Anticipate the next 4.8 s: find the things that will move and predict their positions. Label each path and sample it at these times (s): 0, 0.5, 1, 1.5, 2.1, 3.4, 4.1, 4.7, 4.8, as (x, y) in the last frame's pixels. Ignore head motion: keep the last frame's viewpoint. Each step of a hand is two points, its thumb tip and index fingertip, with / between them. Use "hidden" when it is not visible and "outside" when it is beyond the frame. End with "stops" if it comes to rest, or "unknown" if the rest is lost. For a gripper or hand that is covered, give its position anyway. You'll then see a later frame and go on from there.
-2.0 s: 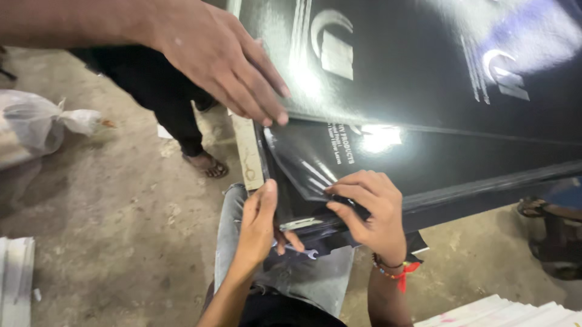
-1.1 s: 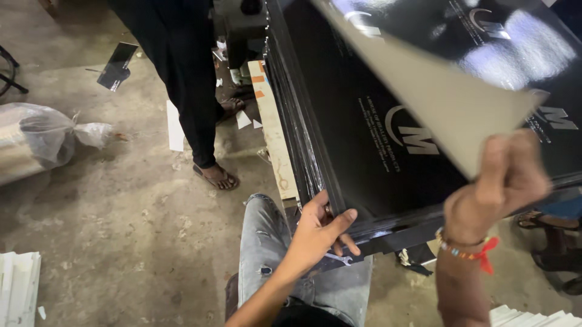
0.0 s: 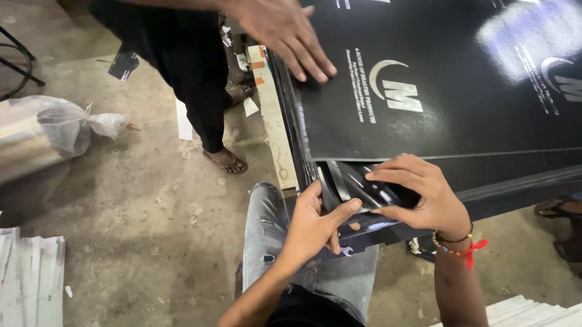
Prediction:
glossy black printed sheet: (464, 174) (448, 147) (458, 91) (429, 89) (444, 90) hidden hidden hidden hidden
glossy black printed sheet: hidden hidden (368, 154) (368, 154) (468, 175) (451, 86) (424, 92) (469, 80) (469, 80)
glossy black printed sheet: hidden hidden hidden hidden hidden (367, 150) (367, 150) (491, 179) (485, 182)
left hand: (356, 202)/(350, 189) (359, 203)/(364, 187) (349, 199)/(359, 190) (348, 201)/(352, 185) (350, 200)/(352, 188) (350, 202)/(356, 184) (352, 198)/(347, 190) (343, 189)/(345, 186) (343, 192)/(345, 181)
right hand: (376, 212)/(372, 176) (388, 187)/(383, 171) (441, 155)/(438, 148) (350, 213)/(344, 178) (360, 220)/(359, 184) (446, 150)/(448, 143) (353, 212)/(358, 177) (375, 207)/(383, 186) (377, 207)/(390, 188)

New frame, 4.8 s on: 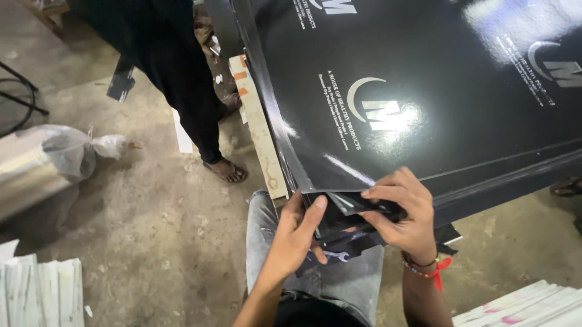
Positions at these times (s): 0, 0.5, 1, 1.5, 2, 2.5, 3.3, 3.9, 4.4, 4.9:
glossy black printed sheet: (464, 177) (430, 166) (386, 125) (369, 97) (353, 101) (397, 67) (397, 67) hidden hidden hidden
glossy black printed sheet: hidden hidden hidden (271, 70) (271, 70) (433, 187) (427, 164) (383, 124) (418, 136) (453, 129)
glossy black printed sheet: hidden hidden hidden hidden hidden hidden hidden hidden (328, 144) (412, 160)
left hand: (320, 199)/(326, 186) (328, 210)/(335, 192) (332, 216)/(335, 187) (344, 219)/(343, 205) (347, 221)/(348, 205) (342, 222)/(341, 209) (347, 224)/(338, 221) (357, 226)/(348, 228) (339, 220)/(334, 222) (339, 214)/(341, 206)
right hand: (359, 210)/(369, 190) (360, 202)/(371, 187) (369, 213)/(364, 187) (355, 187)/(349, 160) (401, 208)/(390, 210) (364, 226)/(379, 207) (380, 224)/(391, 215) (396, 209)/(394, 202) (400, 182)/(393, 170) (351, 202)/(357, 191)

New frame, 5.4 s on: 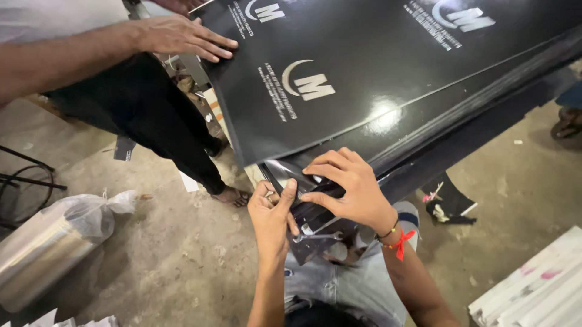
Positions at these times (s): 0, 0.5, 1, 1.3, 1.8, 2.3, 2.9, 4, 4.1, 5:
glossy black printed sheet: (418, 118) (371, 105) (349, 74) (344, 75) (332, 83) (333, 80) (333, 80) hidden hidden hidden
glossy black printed sheet: hidden hidden hidden (300, 171) (333, 162) (368, 153) (371, 142) (328, 86) (320, 86) (341, 65)
glossy black printed sheet: hidden hidden hidden hidden hidden hidden hidden (389, 135) (389, 135) (397, 123)
left hand: (291, 182)/(283, 192) (272, 180)/(291, 189) (274, 186)/(289, 177) (289, 196)/(302, 177) (293, 190)/(311, 188) (302, 192)/(311, 196) (285, 184)/(311, 195) (306, 207)/(308, 204) (305, 207)/(308, 205) (285, 197)/(289, 197)
right hand: (305, 199)/(309, 172) (315, 175)/(316, 171) (324, 178)/(324, 169) (333, 149)/(338, 147) (300, 172)/(294, 163) (319, 188)/(318, 174) (328, 178)/(325, 175) (289, 169)/(271, 161) (294, 165)/(269, 158) (312, 191)/(313, 175)

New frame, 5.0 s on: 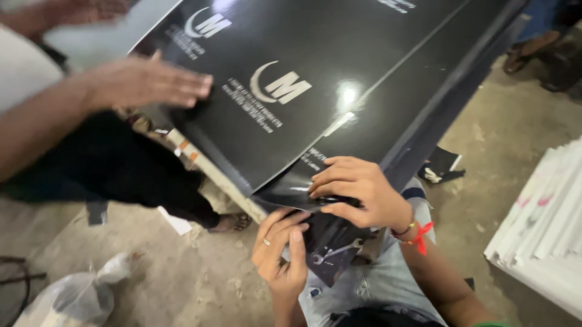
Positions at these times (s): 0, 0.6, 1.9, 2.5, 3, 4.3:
glossy black printed sheet: (391, 118) (359, 104) (290, 124) (269, 124) (269, 124) hidden
glossy black printed sheet: hidden hidden (393, 136) (377, 128) (346, 134) (314, 111)
left hand: (297, 228)/(302, 226) (322, 256)/(310, 228) (339, 255)/(330, 227) (330, 241)/(318, 222) (330, 228)/(290, 214) (323, 254)/(322, 247)
right hand: (324, 212)/(317, 196) (319, 203)/(314, 195) (284, 199)/(267, 187) (328, 218)/(319, 197) (325, 227)/(319, 198) (337, 157)/(338, 154)

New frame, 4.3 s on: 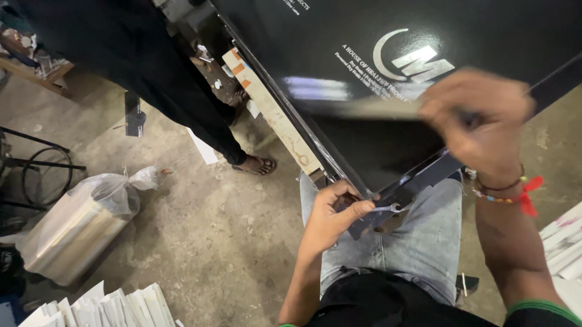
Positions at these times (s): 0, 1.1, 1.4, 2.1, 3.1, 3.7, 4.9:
glossy black printed sheet: (418, 50) (386, 33) (386, 33) hidden hidden hidden hidden
glossy black printed sheet: (373, 150) (453, 85) (446, 79) (432, 43) (425, 44) (378, 28) hidden
glossy black printed sheet: hidden hidden hidden (367, 153) (367, 153) (455, 86) (412, 34)
left hand: (368, 207)/(367, 202) (367, 172)/(353, 200) (368, 169)/(356, 197) (347, 173)/(361, 209) (361, 168)/(372, 157) (358, 158)/(352, 149) (357, 166)/(361, 158)
right hand: (426, 108)/(427, 105) (376, 156)/(383, 146) (381, 189)/(381, 150) (412, 113)/(417, 113) (409, 114)/(407, 122) (375, 183)/(374, 156) (355, 152)/(346, 141)

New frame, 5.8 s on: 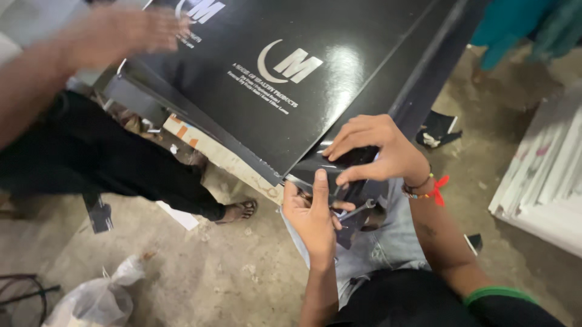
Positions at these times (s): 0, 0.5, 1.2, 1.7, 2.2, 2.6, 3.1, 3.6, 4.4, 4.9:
glossy black printed sheet: (382, 100) (370, 102) (297, 82) (295, 76) (287, 44) (287, 44) (287, 44) hidden hidden hidden
glossy black printed sheet: hidden hidden hidden (393, 92) (387, 82) (405, 67) (374, 80) (323, 73) (302, 65) (311, 53)
glossy black printed sheet: hidden hidden hidden hidden hidden hidden hidden (327, 163) (393, 91) (398, 82)
left hand: (319, 173)/(320, 172) (314, 186)/(319, 180) (323, 180)/(325, 174) (326, 187)/(324, 174) (325, 176)/(322, 180) (313, 175)/(316, 163) (319, 172)/(317, 163) (324, 184)/(328, 170) (323, 176)/(319, 198) (287, 192)/(319, 190)
right hand: (341, 182)/(336, 158) (343, 164)/(331, 154) (340, 177)/(320, 161) (310, 182)/(284, 163) (343, 184)/(321, 149) (339, 157)/(323, 149) (341, 145)/(344, 139) (361, 122)/(369, 118) (335, 190)/(318, 166) (335, 171)/(327, 159)

